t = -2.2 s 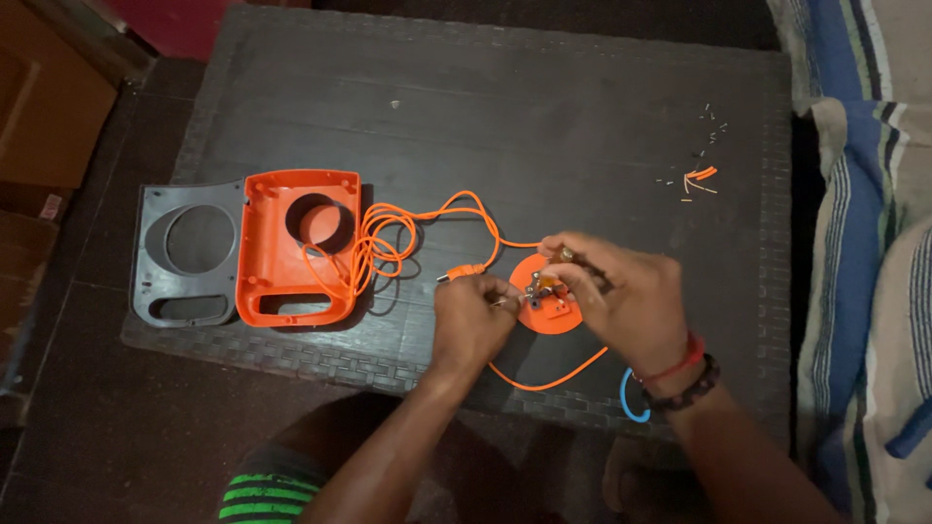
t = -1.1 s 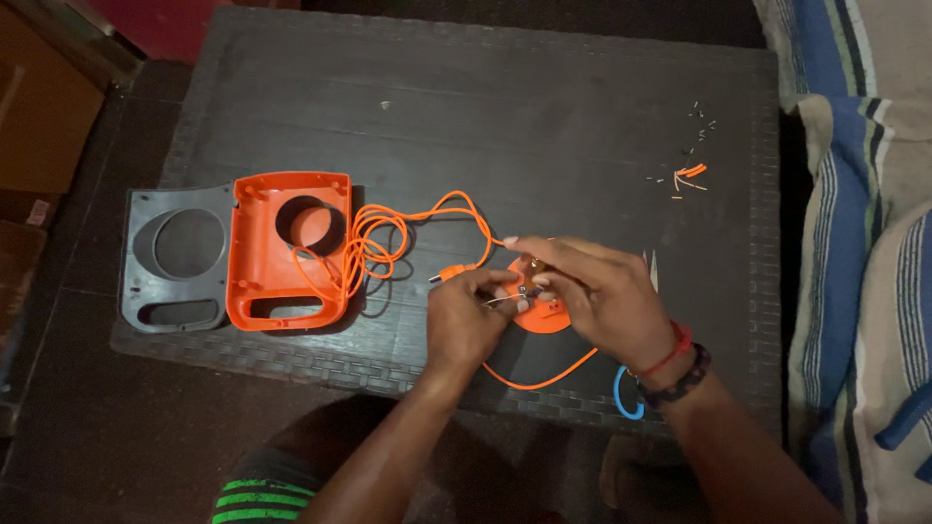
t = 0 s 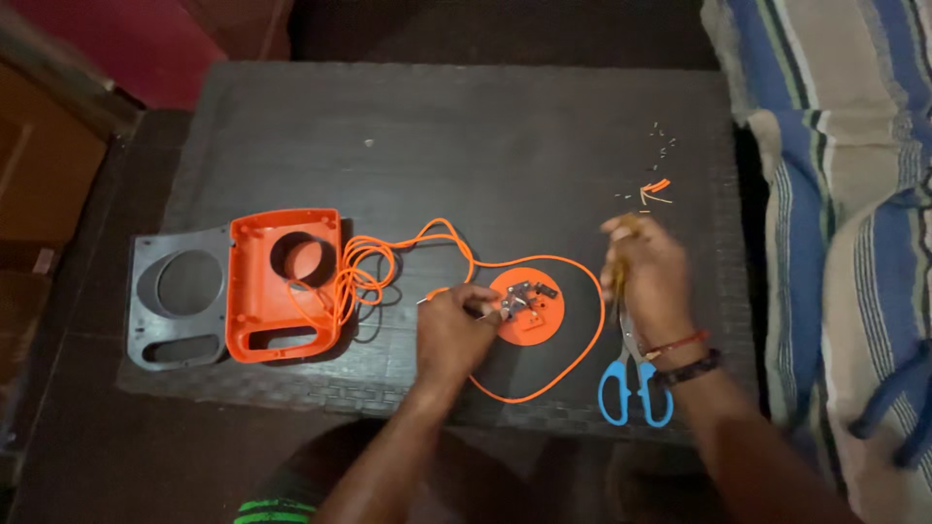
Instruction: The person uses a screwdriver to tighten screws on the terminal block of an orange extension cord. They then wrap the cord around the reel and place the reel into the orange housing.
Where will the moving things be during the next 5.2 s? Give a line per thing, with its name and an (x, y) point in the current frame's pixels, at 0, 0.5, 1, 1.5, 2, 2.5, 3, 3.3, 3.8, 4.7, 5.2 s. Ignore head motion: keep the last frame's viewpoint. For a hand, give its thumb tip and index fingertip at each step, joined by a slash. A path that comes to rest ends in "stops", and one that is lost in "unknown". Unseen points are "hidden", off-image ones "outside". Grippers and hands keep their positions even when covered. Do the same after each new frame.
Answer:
amber-handled screwdriver: (622, 262) (571, 281) (573, 288) (573, 286) (571, 276) (563, 279) (573, 278) stops
left hand: (502, 310)/(494, 292) (538, 310)/(524, 272) (516, 294)/(513, 272) (524, 287)/(520, 282) (526, 293)/(523, 283) (540, 304)/(523, 288) (525, 289)/(517, 277) (514, 286)/(508, 283) (521, 298)/(528, 290) (520, 299)/(499, 294) (463, 315)/(475, 293)
right hand: (607, 235)/(597, 230) (554, 295)/(559, 285) (553, 292)/(576, 299) (557, 293)/(573, 297) (555, 287)/(553, 277) (543, 288)/(548, 281) (549, 284)/(552, 279) (549, 283)/(551, 279) (551, 285)/(564, 293) (544, 299)/(568, 296) (556, 295)/(570, 293)

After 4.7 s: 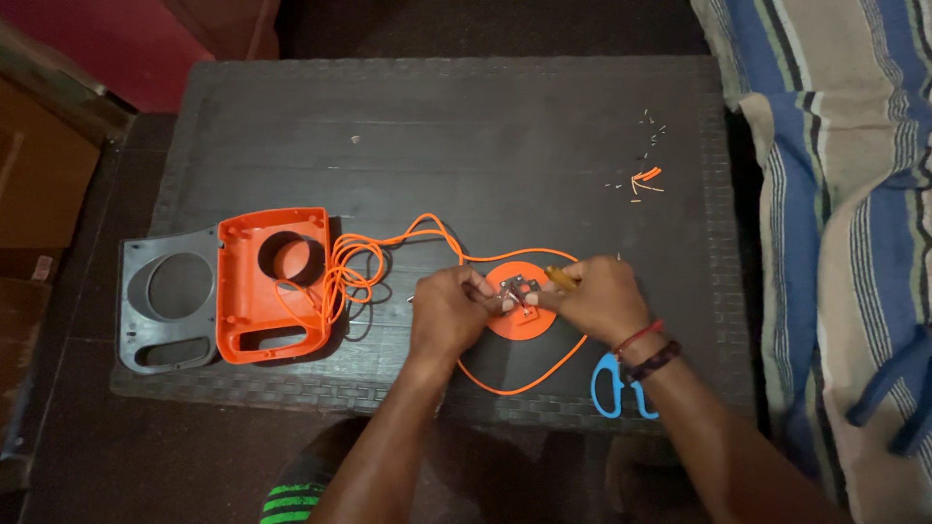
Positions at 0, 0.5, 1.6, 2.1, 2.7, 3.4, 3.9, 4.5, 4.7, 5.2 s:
amber-handled screwdriver: (562, 279) (567, 280) (537, 290) (542, 278) (537, 278) (536, 280) (544, 269) (641, 204) (640, 204) (628, 211)
round orange socket plate with terminals: (520, 300) (518, 301) (495, 299) (495, 301) (494, 303) stops
left hand: (511, 299)/(490, 294) (455, 316)/(466, 293) (496, 312)/(491, 307) (491, 309)/(485, 305) (491, 301)/(484, 301) (495, 307)/(485, 309) (492, 299)/(480, 304) (504, 295)/(503, 297) stops
right hand: (535, 298)/(560, 293) (547, 292)/(562, 291) (518, 303)/(521, 308) (515, 286)/(521, 275) (506, 293)/(520, 292) (516, 289)/(524, 289) (522, 278)/(544, 295) (613, 211)/(623, 191) (611, 206)/(621, 180) (612, 209)/(615, 203)

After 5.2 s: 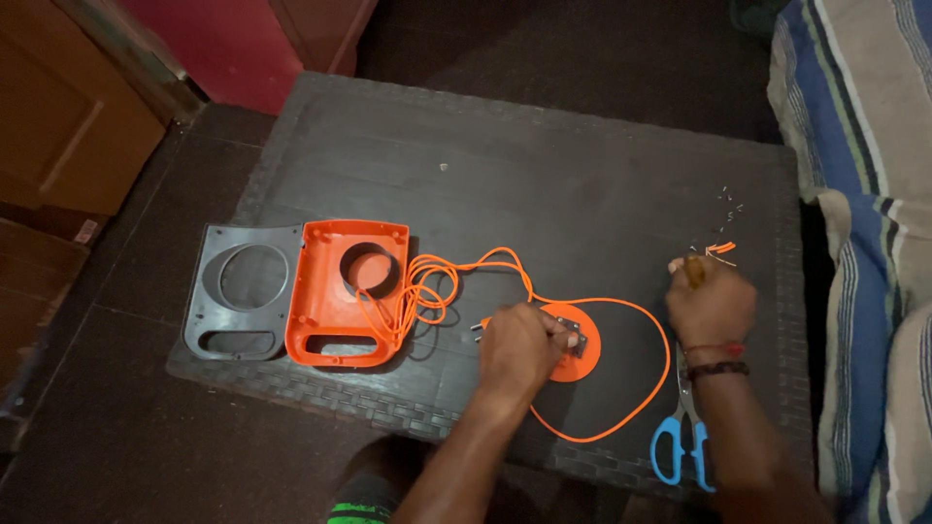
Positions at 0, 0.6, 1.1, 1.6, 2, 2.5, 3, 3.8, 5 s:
amber-handled screwdriver: (695, 271) (673, 280) (610, 310) (623, 314) (615, 319) (615, 319) (603, 326) (603, 311) (599, 308)
left hand: (574, 333)/(567, 331) (572, 332)/(566, 316) (573, 337)/(581, 325) (567, 313)/(576, 321) (562, 300)/(571, 305) (565, 300)/(575, 300) (547, 301)/(553, 289) (541, 306)/(543, 301) (551, 313)/(551, 311)
right hand: (679, 267)/(682, 262) (657, 286)/(672, 280) (579, 322)/(573, 325) (594, 315)/(581, 306) (585, 330)/(564, 332) (579, 329)/(568, 337) (569, 344)/(554, 331) (565, 314)/(555, 320) (563, 319)/(559, 329)

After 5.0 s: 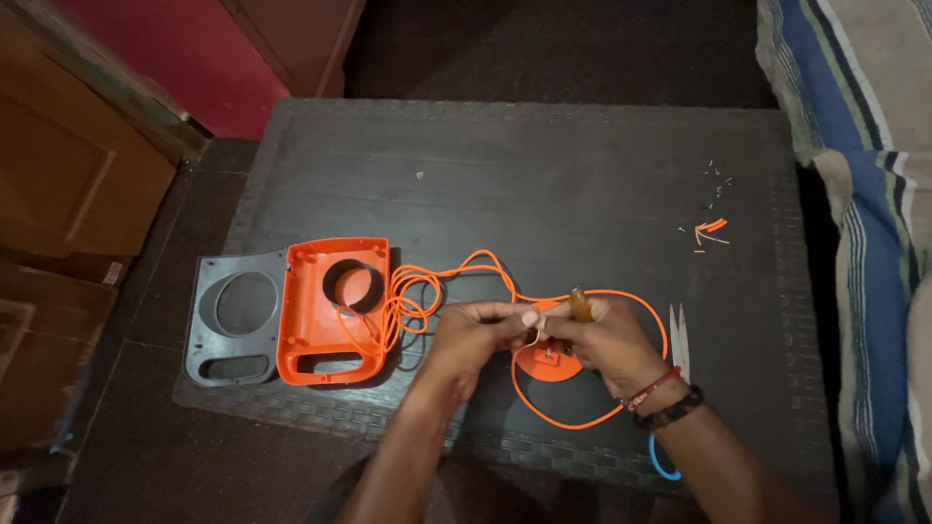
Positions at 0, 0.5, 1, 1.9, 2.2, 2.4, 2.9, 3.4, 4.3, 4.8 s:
amber-handled screwdriver: (580, 306) (580, 306) (580, 306) (570, 314) (562, 317) (555, 323) (565, 321) (564, 322) (588, 318) (592, 314)
left hand: (531, 316)/(533, 314) (523, 313)/(533, 311) (520, 309)/(529, 313) (516, 319)/(521, 322) (519, 345)/(522, 349) (511, 345)/(515, 347) (519, 340)/(527, 340) (515, 335)/(524, 334) (556, 339)/(556, 315) (554, 322)/(552, 316)
right hand: (544, 322)/(542, 332) (538, 317)/(534, 323) (542, 315)/(537, 315) (542, 327)/(534, 341) (539, 334)/(535, 340) (532, 338)/(538, 347) (540, 331)/(540, 337) (536, 334)/(536, 336) (562, 329)/(554, 327) (565, 325)/(557, 328)

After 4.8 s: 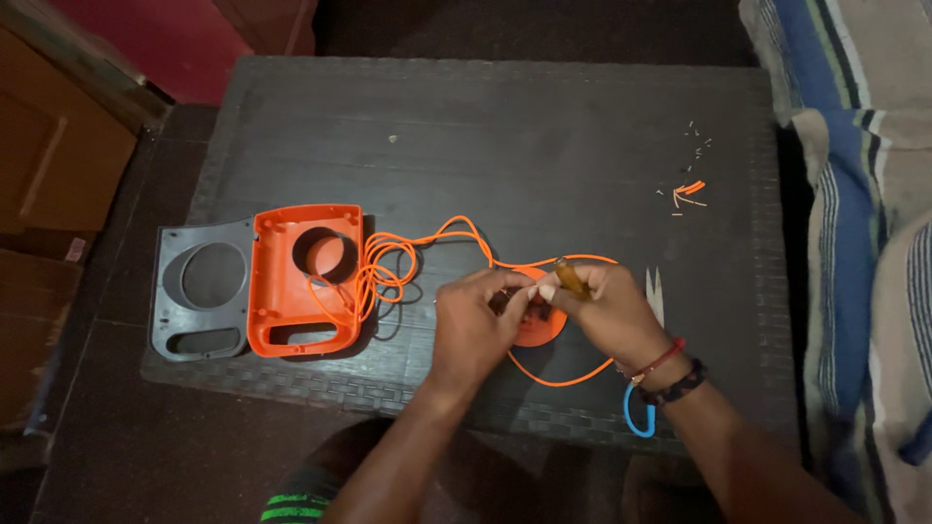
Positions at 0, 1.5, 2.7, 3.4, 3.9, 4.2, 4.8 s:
amber-handled screwdriver: (571, 279) (589, 272) (588, 280) (586, 283) (595, 284) (580, 294) (575, 300)
round orange socket plate with terminals: (532, 310) (532, 310) (532, 310) (532, 310) (562, 308) (555, 308) (552, 310)
left hand: (532, 288)/(530, 281) (537, 282)/(544, 276) (543, 295)/(546, 293) (544, 296)/(544, 292) (541, 335)/(510, 328) (548, 336)/(514, 326) (550, 328)/(526, 301)
right hand: (544, 291)/(536, 294) (557, 280)/(549, 284) (561, 295)/(554, 299) (561, 291)/(554, 294) (574, 296)/(587, 303) (564, 309)/(571, 311) (562, 312)/(575, 311)

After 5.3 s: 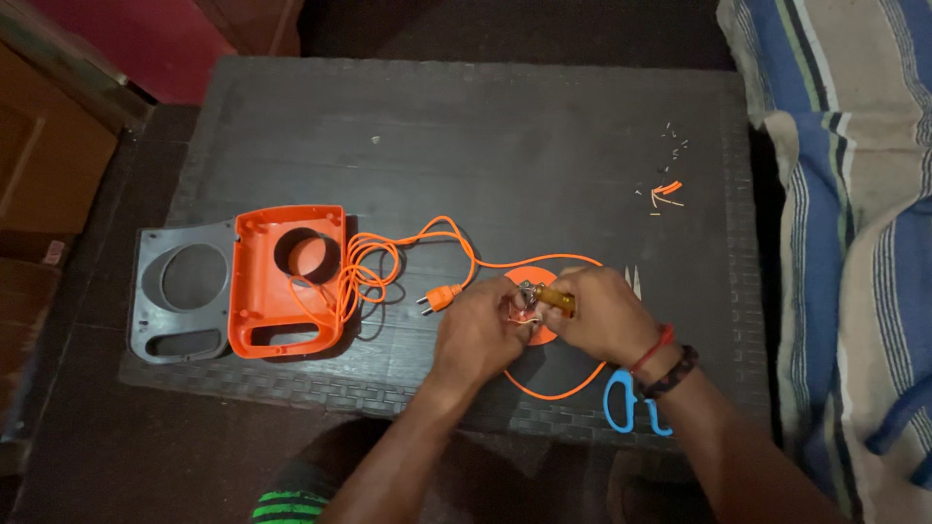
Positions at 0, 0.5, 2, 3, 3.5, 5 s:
amber-handled screwdriver: (553, 298) (557, 298) (609, 251) (571, 266) (569, 266) (566, 278)
right hand: (548, 315)/(547, 308) (545, 309)/(554, 302) (589, 250)/(581, 231) (550, 271)/(561, 250) (546, 270)/(565, 254) (537, 289)/(568, 273)

